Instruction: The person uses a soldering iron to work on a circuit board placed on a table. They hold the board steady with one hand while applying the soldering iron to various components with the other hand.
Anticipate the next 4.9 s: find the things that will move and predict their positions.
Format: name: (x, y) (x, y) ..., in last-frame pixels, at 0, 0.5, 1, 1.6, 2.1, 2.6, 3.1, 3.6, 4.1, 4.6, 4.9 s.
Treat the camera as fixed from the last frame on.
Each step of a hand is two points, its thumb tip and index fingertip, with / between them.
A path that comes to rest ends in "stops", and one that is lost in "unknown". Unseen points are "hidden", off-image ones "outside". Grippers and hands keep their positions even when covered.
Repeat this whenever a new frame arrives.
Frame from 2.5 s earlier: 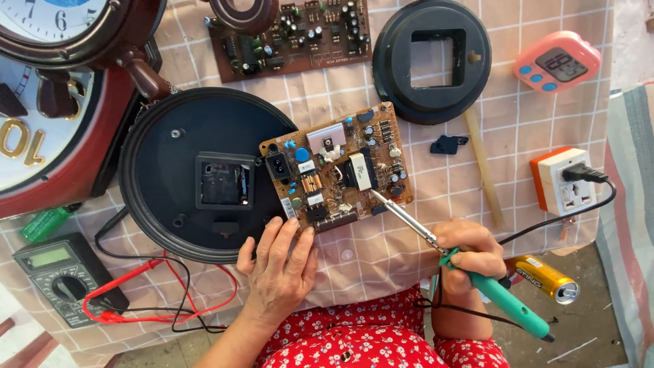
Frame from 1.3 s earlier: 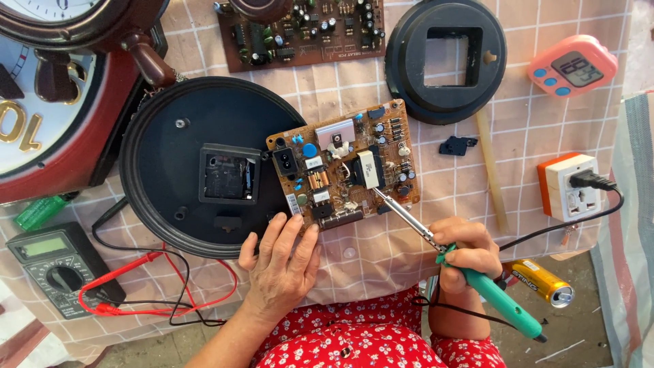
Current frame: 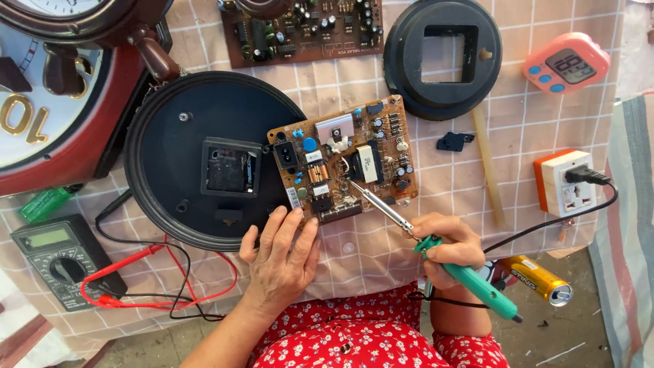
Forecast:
green-handled soldering iron: (435, 251) (436, 251) (449, 255) (451, 252) (465, 249) (462, 248) (466, 250) (465, 251) (469, 252) (455, 254) (456, 253)
right hand: (429, 262)/(428, 258) (430, 261)/(431, 257) (447, 268)/(442, 259) (450, 261)/(445, 254) (470, 258)/(461, 248) (464, 256)/(457, 249) (467, 256)/(460, 250) (466, 258)/(458, 252) (470, 262)/(468, 251) (453, 264)/(453, 253) (454, 260)/(454, 253)

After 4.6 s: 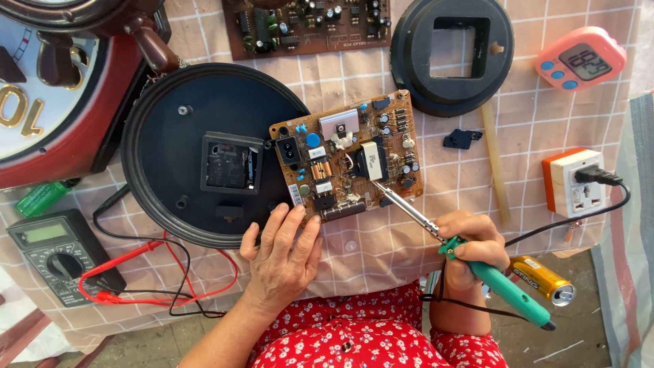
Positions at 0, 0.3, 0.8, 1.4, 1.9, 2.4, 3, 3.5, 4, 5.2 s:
green-handled soldering iron: (460, 255) (461, 254) (467, 259) (460, 267) (429, 255) (433, 254) (443, 252) (444, 253) (423, 244) (446, 250)
right hand: (458, 265)/(458, 253) (459, 262)/(459, 254) (466, 264)/(466, 256) (458, 278)/(459, 267) (416, 266)/(420, 255) (424, 263)/(427, 253) (433, 263)/(435, 251) (437, 266)/(440, 256) (418, 260)/(419, 244) (443, 275)/(453, 258)

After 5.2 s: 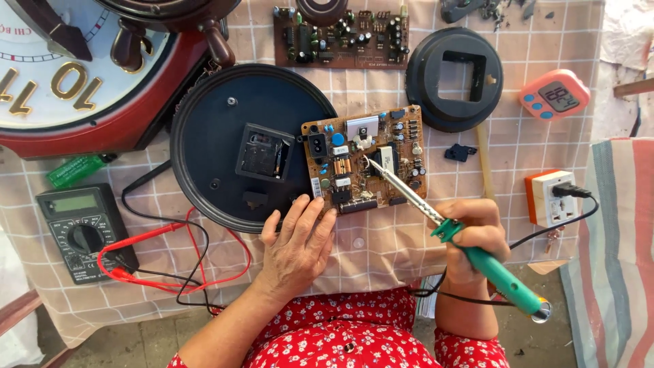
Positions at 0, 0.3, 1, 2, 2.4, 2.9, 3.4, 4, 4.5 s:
green-handled soldering iron: (454, 237) (425, 237) (413, 235) (434, 232) (426, 236) (431, 232) (445, 225) (481, 156) (482, 150)
right hand: (452, 258)/(459, 246) (412, 247)/(421, 241) (402, 240)/(406, 241) (425, 237)/(435, 233) (415, 239)/(424, 240) (422, 237)/(430, 235) (441, 232)/(445, 224) (490, 143)/(484, 147) (486, 140)/(484, 139)

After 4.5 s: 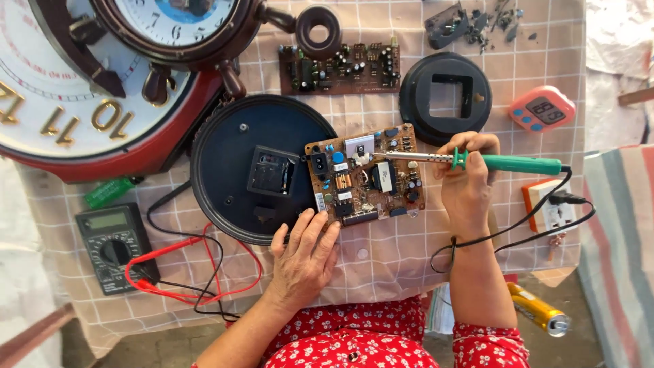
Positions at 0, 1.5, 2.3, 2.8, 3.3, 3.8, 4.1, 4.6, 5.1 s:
green-handled soldering iron: (468, 160) (492, 162) (489, 160) (494, 162) (490, 164) (490, 165) (483, 164) (479, 165) (479, 161)
light brown circuit board with white transformer: (365, 176) (376, 194) stops
left hand: (332, 244)/(336, 224) (336, 177)/(341, 148) stops
right hand: (470, 152)/(470, 151) (500, 151)/(492, 157) (494, 150)/(487, 153) (503, 154)/(492, 158) (497, 157)/(490, 159) (497, 158)/(489, 160) (490, 157)/(483, 159) (480, 160)/(480, 158) (481, 154)/(478, 153)

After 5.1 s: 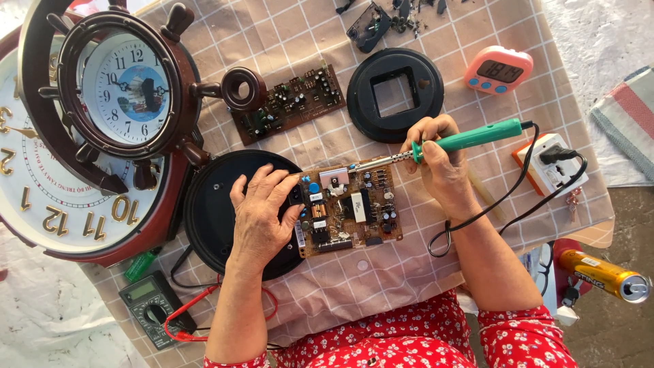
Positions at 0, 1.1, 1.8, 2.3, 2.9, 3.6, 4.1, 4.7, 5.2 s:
green-handled soldering iron: (431, 149) (478, 143) (459, 148) (465, 149) (477, 144) (489, 146) (495, 146) (481, 140) (476, 142)
right hand: (428, 143)/(430, 141) (480, 128)/(475, 134) (458, 135)/(458, 139) (466, 135)/(464, 141) (479, 128)/(476, 135) (493, 128)/(489, 137) (497, 129)/(494, 138) (483, 122)/(480, 132) (482, 126)/(477, 126)

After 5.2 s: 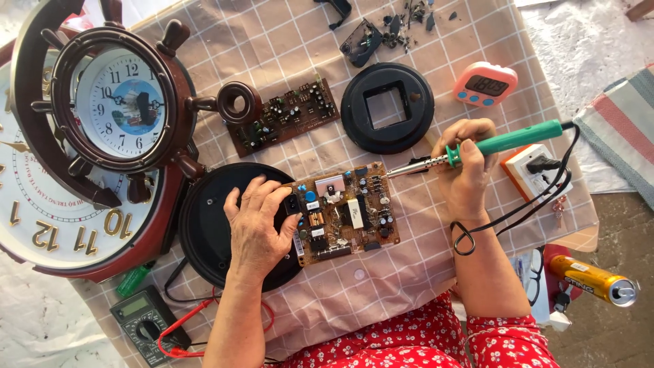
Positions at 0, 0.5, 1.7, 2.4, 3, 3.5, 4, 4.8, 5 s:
green-handled soldering iron: (466, 152) (466, 146) (460, 201) (457, 202) (485, 200) (472, 202) (472, 197) (475, 200) (482, 200)
right hand: (471, 137)/(466, 137) (475, 145)/(470, 135) (456, 205)/(451, 190) (448, 203)/(448, 195) (490, 197)/(483, 192) (472, 201)/(468, 194) (469, 197)/(466, 189) (475, 199)/(473, 192) (486, 199)/(480, 193)

